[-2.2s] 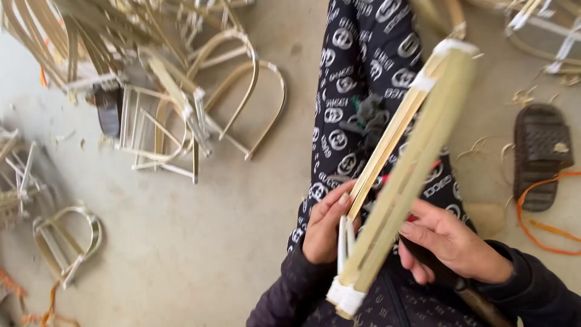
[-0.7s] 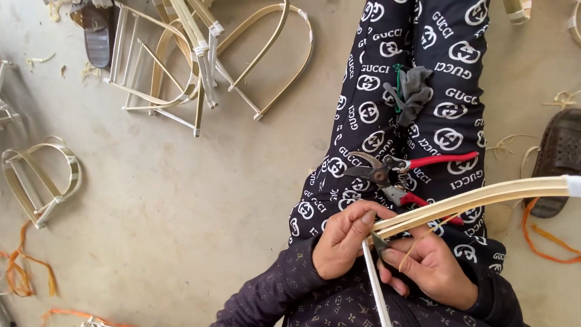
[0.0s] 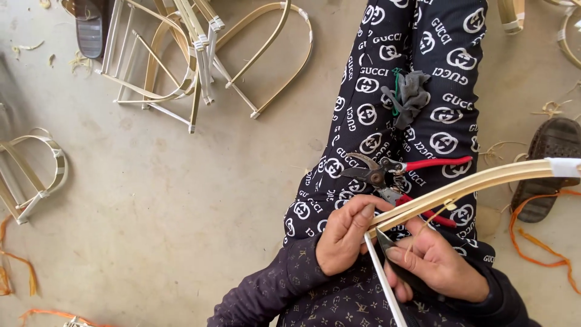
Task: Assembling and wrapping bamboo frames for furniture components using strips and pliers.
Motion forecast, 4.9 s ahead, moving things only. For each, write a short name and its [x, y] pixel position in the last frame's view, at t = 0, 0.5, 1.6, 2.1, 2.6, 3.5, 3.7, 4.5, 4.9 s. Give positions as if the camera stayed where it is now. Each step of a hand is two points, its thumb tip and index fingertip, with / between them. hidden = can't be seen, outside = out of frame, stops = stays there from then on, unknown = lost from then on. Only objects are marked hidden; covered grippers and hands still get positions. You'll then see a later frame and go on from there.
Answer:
U-shaped bamboo frame with white crossbars: [458, 189] [454, 207] [445, 194] [451, 203] [457, 193] [447, 226] [439, 227] [449, 223] [438, 230]
knife with wooden handle: [407, 271] [393, 272] [400, 258] [394, 266] [446, 249] [397, 283] [413, 279] [402, 280] [399, 284]
left hand: [369, 207]/[390, 209] [367, 216]/[386, 221] [352, 216]/[369, 221] [351, 225]/[369, 229] [363, 226]/[379, 226] [350, 244]/[371, 242] [330, 255]/[349, 251] [357, 245]/[367, 251] [334, 264]/[340, 277]
right hand: [396, 252]/[386, 211] [386, 258]/[375, 218] [393, 247]/[376, 212] [388, 256]/[370, 236] [441, 227]/[430, 213] [395, 269]/[383, 257] [409, 260]/[394, 246] [397, 261]/[386, 242] [393, 266]/[382, 247]

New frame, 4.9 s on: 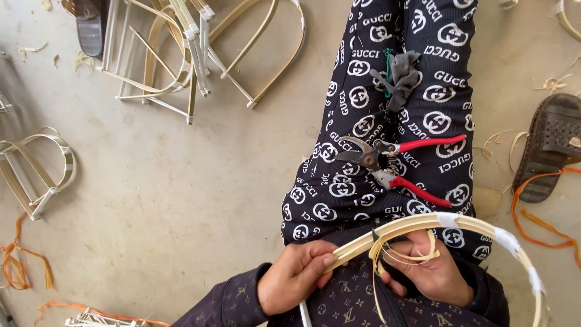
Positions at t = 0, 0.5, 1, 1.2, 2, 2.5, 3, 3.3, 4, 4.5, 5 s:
U-shaped bamboo frame with white crossbars: [436, 221] [416, 213] [373, 222] [374, 224] [353, 216] [371, 231] [372, 232] [377, 234] [350, 233] [389, 234] [335, 198]
knife with wooden handle: [399, 275] [409, 270] [421, 272] [428, 274] [452, 278] [448, 259] [445, 267] [443, 259] [420, 262] [437, 266] [425, 264]
left hand: [332, 257]/[339, 270] [314, 260]/[327, 263] [353, 205]/[369, 202] [351, 204]/[366, 201] [337, 196]/[351, 190] [347, 214]/[364, 212] [344, 216]/[361, 209] [345, 217]/[360, 210] [266, 182]/[260, 171] [313, 181]/[313, 161] [355, 187]/[358, 164]
right hand: [393, 258]/[381, 240] [400, 246]/[394, 231] [375, 221]/[388, 182] [372, 233]/[368, 198] [402, 231]/[383, 189] [415, 204]/[373, 188] [393, 218]/[359, 190] [395, 220]/[363, 188] [379, 220]/[365, 199] [383, 210]/[353, 210] [384, 212]/[365, 209]

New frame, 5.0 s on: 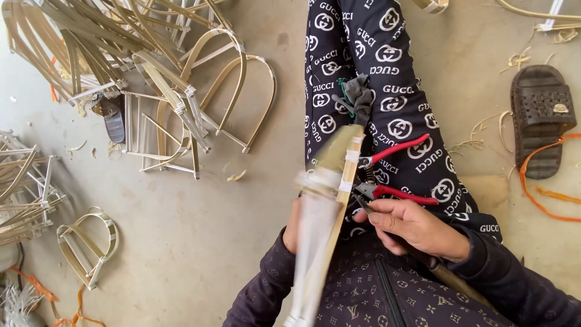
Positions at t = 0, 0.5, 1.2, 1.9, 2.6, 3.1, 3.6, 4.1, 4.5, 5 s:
U-shaped bamboo frame with white crossbars: [327, 213] [387, 229] [378, 229] [378, 234] [381, 239] [366, 219] [300, 164] [391, 118] [383, 181] [356, 149]
knife with wooden handle: [427, 261] [410, 243] [419, 253] [418, 253] [391, 239] [418, 221] [450, 199] [422, 216] [440, 224] [470, 237]
left hand: [340, 200]/[343, 177] [351, 213]/[361, 199] [346, 218]/[359, 202] [342, 221]/[355, 207] [343, 218]/[357, 203] [347, 219]/[360, 202] [339, 199]/[352, 184] [349, 151]/[345, 137] [318, 167]/[351, 166] [324, 185]/[339, 166]
right hand: [375, 217]/[360, 218] [367, 208]/[354, 197] [369, 217]/[356, 197] [367, 216]/[356, 208] [363, 220]/[347, 197] [371, 233]/[364, 192] [419, 152]/[433, 103] [396, 155]/[377, 132] [431, 151]/[418, 100] [424, 184]/[402, 135]

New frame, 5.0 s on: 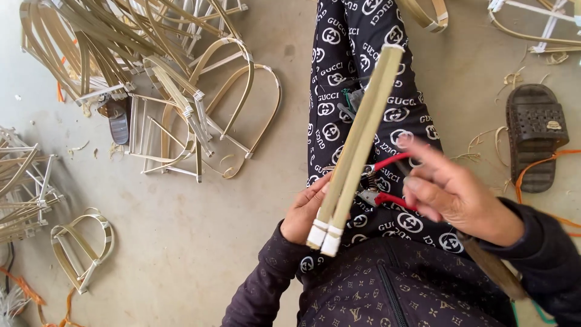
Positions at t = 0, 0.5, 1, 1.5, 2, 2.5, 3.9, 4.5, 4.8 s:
U-shaped bamboo frame with white crossbars: [356, 154] [410, 182] [440, 192] [430, 212] [427, 169] [436, 171] [377, 232] [356, 250] [356, 233]
knife with wooden handle: [465, 238] [432, 262] [392, 258] [424, 226] [375, 256] [378, 256] [372, 261] [351, 259] [375, 260]
left hand: [325, 188]/[339, 171] [340, 187]/[358, 174] [343, 192]/[359, 181] [325, 208]/[344, 207] [335, 208]/[353, 205] [340, 209]/[358, 210] [337, 249]/[353, 247] [315, 268]/[330, 263] [336, 234]/[353, 228]
right hand: [421, 186]/[401, 141] [374, 215]/[353, 198] [361, 232]/[346, 199] [394, 207]/[381, 201] [367, 246]/[354, 206] [368, 249]/[354, 209] [358, 243]/[348, 207] [359, 236]/[349, 232] [356, 237]/[343, 223]

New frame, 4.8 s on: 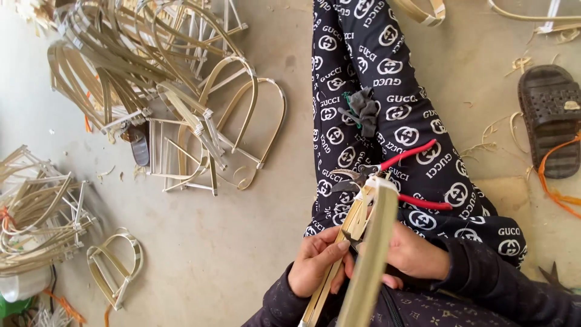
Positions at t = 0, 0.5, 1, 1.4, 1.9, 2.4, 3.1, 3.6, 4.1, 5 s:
U-shaped bamboo frame with white crossbars: [363, 241] [358, 265] [348, 253] [336, 205] [251, 150] [219, 137] [254, 188] [388, 234] [381, 234] [390, 226]
knife with wooden handle: [386, 266] [352, 274] [384, 260] hidden hidden hidden [479, 169] [460, 257] [453, 254] [385, 258]
left hand: [342, 243]/[360, 235] [330, 278]/[344, 263] [339, 241]/[354, 234] [338, 217]/[344, 207] [310, 176]/[317, 171] [289, 165]/[298, 144] [308, 188]/[317, 162] [343, 224]/[352, 195] [343, 240]/[352, 211] [341, 227]/[353, 223]
right hand: [363, 245]/[350, 231] [361, 256]/[346, 242] [363, 241]/[356, 247] [367, 232]/[360, 206] [341, 183]/[319, 159] [318, 171]/[298, 150] [439, 131]/[447, 103] [397, 213]/[378, 177] [392, 199]/[376, 172] [358, 235]/[345, 217]

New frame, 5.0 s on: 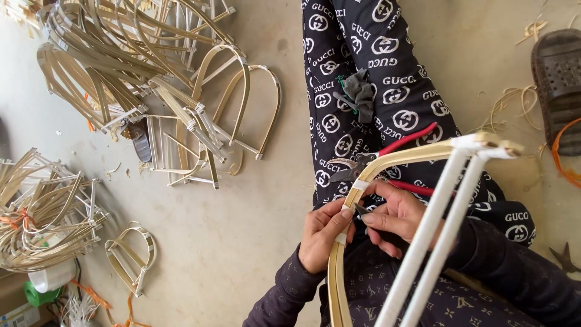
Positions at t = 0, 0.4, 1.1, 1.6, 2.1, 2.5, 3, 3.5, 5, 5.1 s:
U-shaped bamboo frame with white crossbars: [399, 209] [392, 207] [393, 212] [399, 230] [373, 215] [362, 150] [337, 162] [408, 201] [414, 215] [389, 192]
knife with wooden handle: [395, 241] [378, 232] [374, 234] [385, 241] [446, 274] [452, 258] [460, 238] [419, 251] [401, 246] [409, 258]
left hand: [347, 211]/[361, 207] [347, 216]/[360, 207] [349, 216]/[364, 210] [344, 232]/[359, 227] [349, 228]/[362, 216] [348, 221]/[356, 207] [349, 221]/[356, 197] [356, 217]/[367, 209] [349, 217]/[361, 215] [349, 217]/[359, 215]
right hand: [366, 219]/[353, 200] [362, 225]/[351, 204] [363, 226]/[351, 203] [366, 230]/[350, 221] [375, 236]/[366, 210] [377, 242]/[360, 208] [406, 187]/[385, 186] [373, 219]/[363, 197] [372, 230]/[361, 204] [380, 239]/[376, 217]

